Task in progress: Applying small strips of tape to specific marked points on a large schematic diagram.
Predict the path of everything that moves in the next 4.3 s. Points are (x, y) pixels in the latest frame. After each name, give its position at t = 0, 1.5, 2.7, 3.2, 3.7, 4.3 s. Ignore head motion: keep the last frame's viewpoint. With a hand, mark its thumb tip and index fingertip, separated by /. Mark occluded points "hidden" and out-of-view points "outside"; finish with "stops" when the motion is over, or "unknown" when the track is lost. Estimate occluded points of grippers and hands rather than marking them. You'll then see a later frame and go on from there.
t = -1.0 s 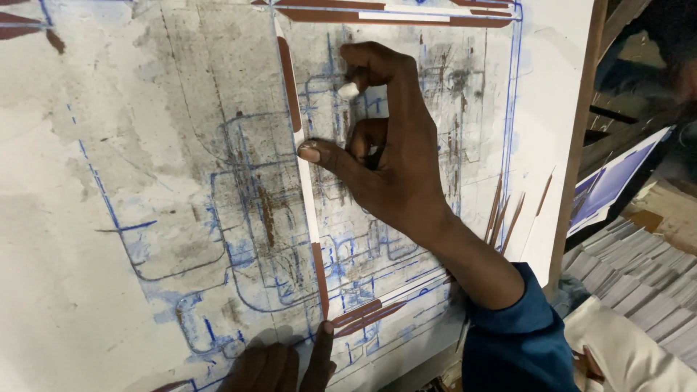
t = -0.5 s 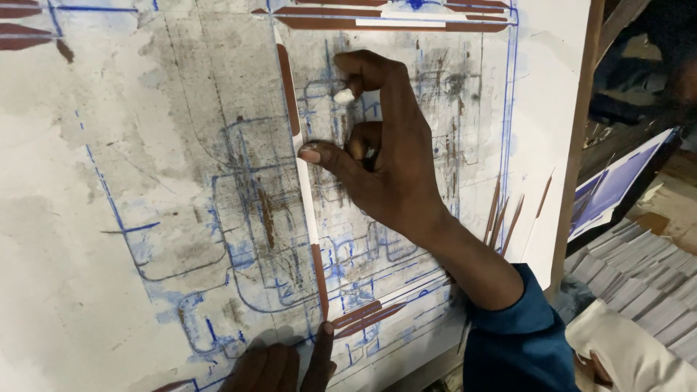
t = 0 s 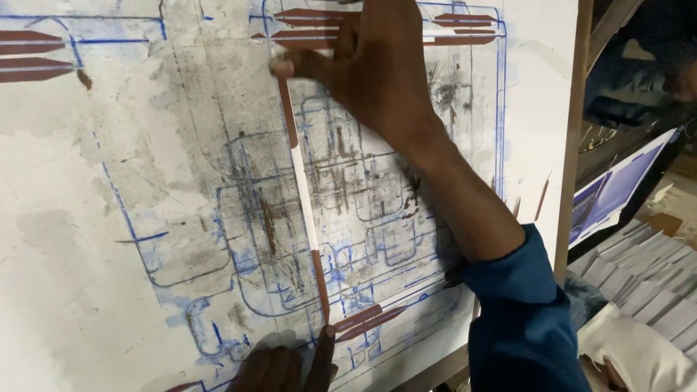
long white-backed tape strip with pointed ends: hidden (500, 265) outside outside outside outside
right hand: (278, 81)/outside (442, 293)/(487, 272) outside outside/(481, 385) (436, 383)/(452, 379) outside

